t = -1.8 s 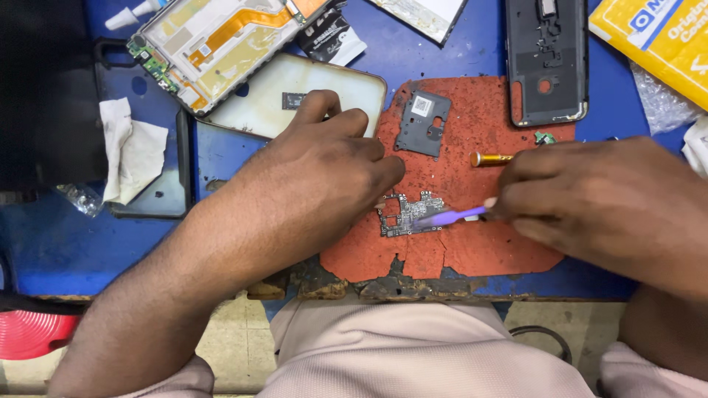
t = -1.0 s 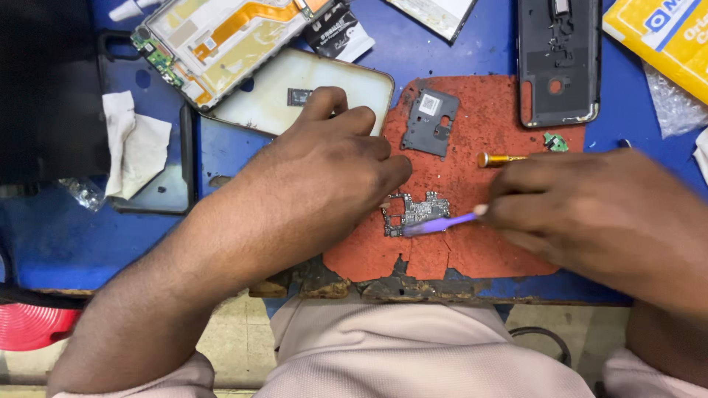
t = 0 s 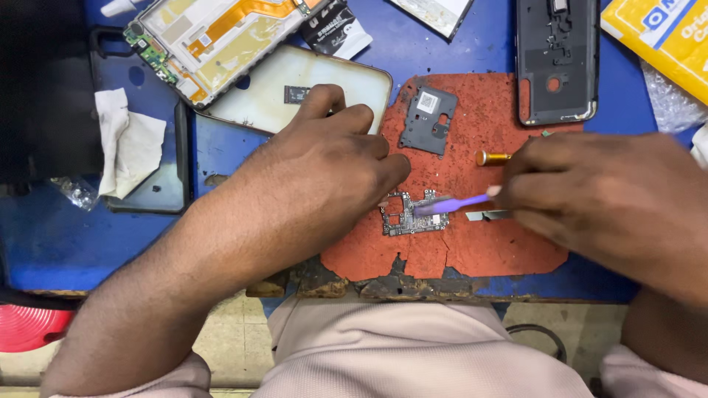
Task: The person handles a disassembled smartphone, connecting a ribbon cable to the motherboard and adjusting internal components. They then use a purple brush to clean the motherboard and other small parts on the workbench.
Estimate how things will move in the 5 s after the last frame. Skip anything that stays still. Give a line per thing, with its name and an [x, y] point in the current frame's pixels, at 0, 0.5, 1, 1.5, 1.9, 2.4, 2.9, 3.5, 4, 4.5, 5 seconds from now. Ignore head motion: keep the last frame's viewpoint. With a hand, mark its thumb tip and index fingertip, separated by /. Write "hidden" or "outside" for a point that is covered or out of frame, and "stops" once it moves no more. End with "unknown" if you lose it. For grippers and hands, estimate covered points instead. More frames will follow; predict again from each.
purple brush: [478, 199] [449, 202] [481, 201] [448, 204] [444, 211] [481, 206] [445, 218] [478, 221] [443, 219] [475, 204] [451, 205]
right hand: [506, 218]/[498, 204] [508, 224]/[503, 208] [512, 220]/[507, 202] [494, 223]/[492, 208] [497, 228]/[495, 213] [501, 224]/[497, 205] [500, 237]/[495, 221] [514, 237]/[502, 224] [496, 239]/[487, 219] [503, 224]/[495, 204] [496, 225]/[489, 208]

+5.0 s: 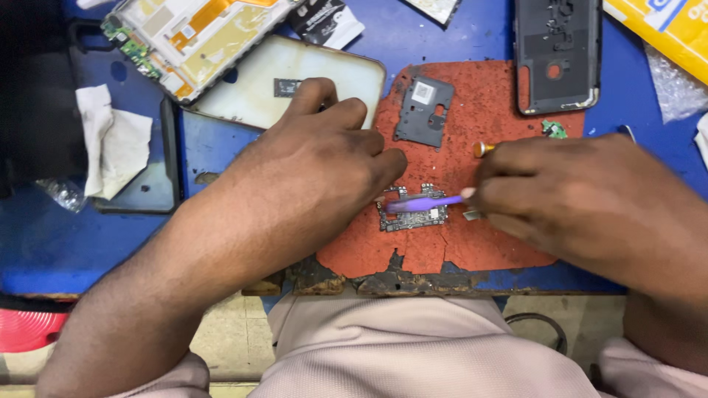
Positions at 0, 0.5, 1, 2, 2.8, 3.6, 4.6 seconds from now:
purple brush: [451, 200] [465, 198] [466, 196] [480, 197] [453, 199] [442, 201] [455, 202]

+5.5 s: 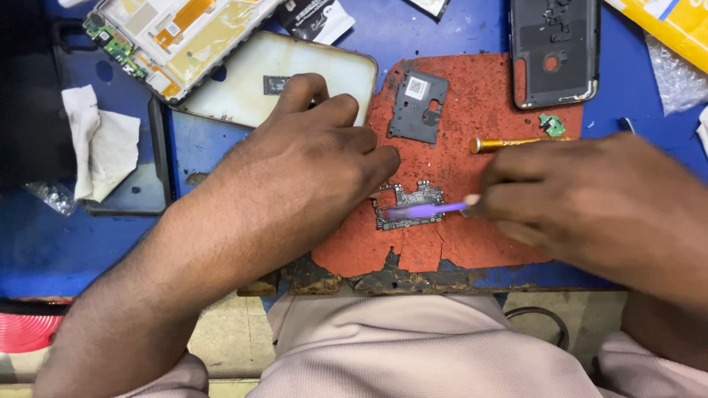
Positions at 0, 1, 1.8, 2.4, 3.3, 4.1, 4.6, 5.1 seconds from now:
purple brush: [455, 207] [440, 218] [442, 208] [459, 194] [454, 196] [470, 193] [463, 192] [448, 199]
right hand: [511, 230]/[503, 215] [500, 240]/[488, 221] [498, 231]/[493, 212] [493, 216]/[490, 200] [497, 216]/[493, 200] [506, 214]/[502, 196] [497, 218]/[492, 197] [492, 222]/[485, 200]

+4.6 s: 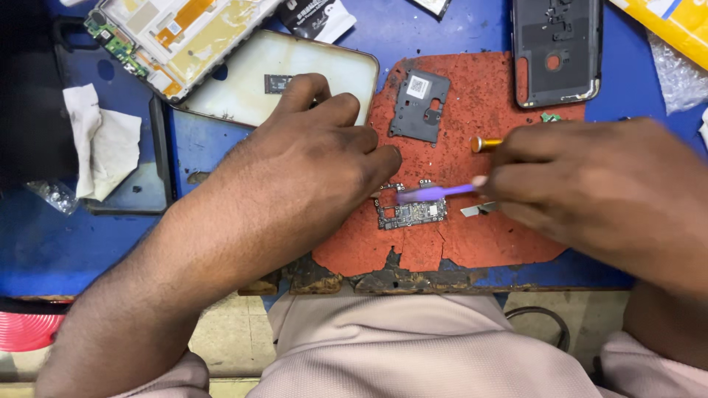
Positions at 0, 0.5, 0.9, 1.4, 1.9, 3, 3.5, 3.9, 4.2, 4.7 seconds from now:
purple brush: [464, 189] [449, 196] [481, 164] [449, 180] [447, 183] [472, 166] [446, 192] [450, 191] [449, 193] [467, 186]
gold precision screwdriver: [497, 143] [497, 143] [497, 143] [494, 121] [491, 102] [506, 97] [496, 106] stops
left hand: [352, 183]/[361, 171] [353, 185]/[363, 175] [364, 183]/[369, 170] [362, 188]/[365, 176] [361, 186]/[369, 178] [371, 197]/[394, 193] [374, 203]/[387, 197] [367, 194]/[377, 189] [370, 193]/[373, 187] [364, 192]/[366, 183]
right hand: [498, 214]/[493, 194] [493, 219]/[486, 197] [521, 174]/[512, 150] [500, 185]/[480, 176] [499, 185]/[475, 177] [502, 176]/[494, 166] [511, 196]/[492, 185] [512, 192]/[493, 178] [502, 195]/[480, 180] [509, 197]/[498, 179]

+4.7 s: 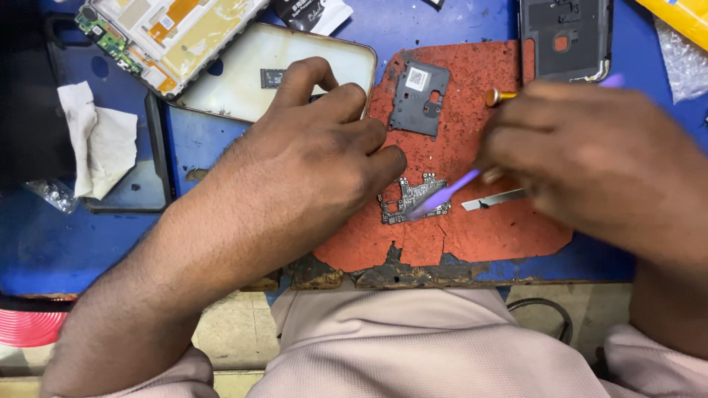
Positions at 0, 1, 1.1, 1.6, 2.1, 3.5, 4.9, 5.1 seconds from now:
purple brush: [470, 176] [442, 182] [465, 167] [463, 162] [447, 187] [450, 183] [472, 182] [449, 193]
right hand: [514, 186]/[502, 167] [512, 189]/[495, 174] [512, 178]/[503, 163] [518, 174]/[499, 158] [514, 198]/[487, 177] [515, 196]/[487, 175] [513, 196]/[503, 173] [502, 201]/[488, 182]

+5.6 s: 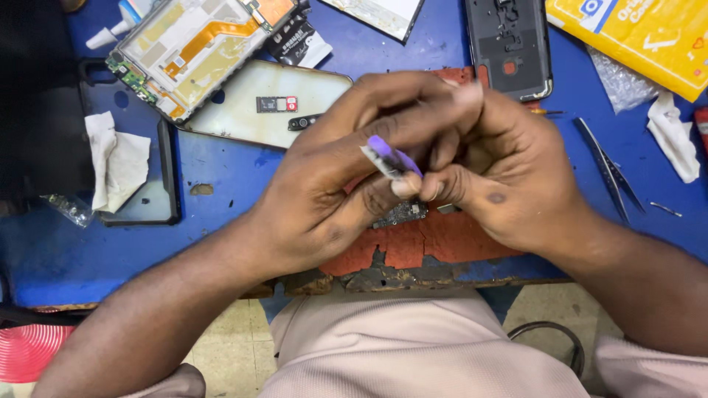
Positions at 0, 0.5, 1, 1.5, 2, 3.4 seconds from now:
purple brush: [400, 163] [371, 177] [379, 209] [386, 207] [381, 203] [357, 213]
flat silver cutter blade: [448, 208] [460, 208] [476, 207] hidden hidden [504, 174]
left hand: [421, 189]/[444, 123] [347, 198]/[346, 172] [352, 221]/[355, 206] [358, 215]/[360, 203] [350, 214]/[355, 205] [337, 240]/[342, 224]
right hand: [436, 183]/[440, 155] [485, 213]/[478, 198] [494, 204]/[488, 193] [467, 181]/[476, 160] [465, 182]/[472, 161] [638, 71]/[664, 49]

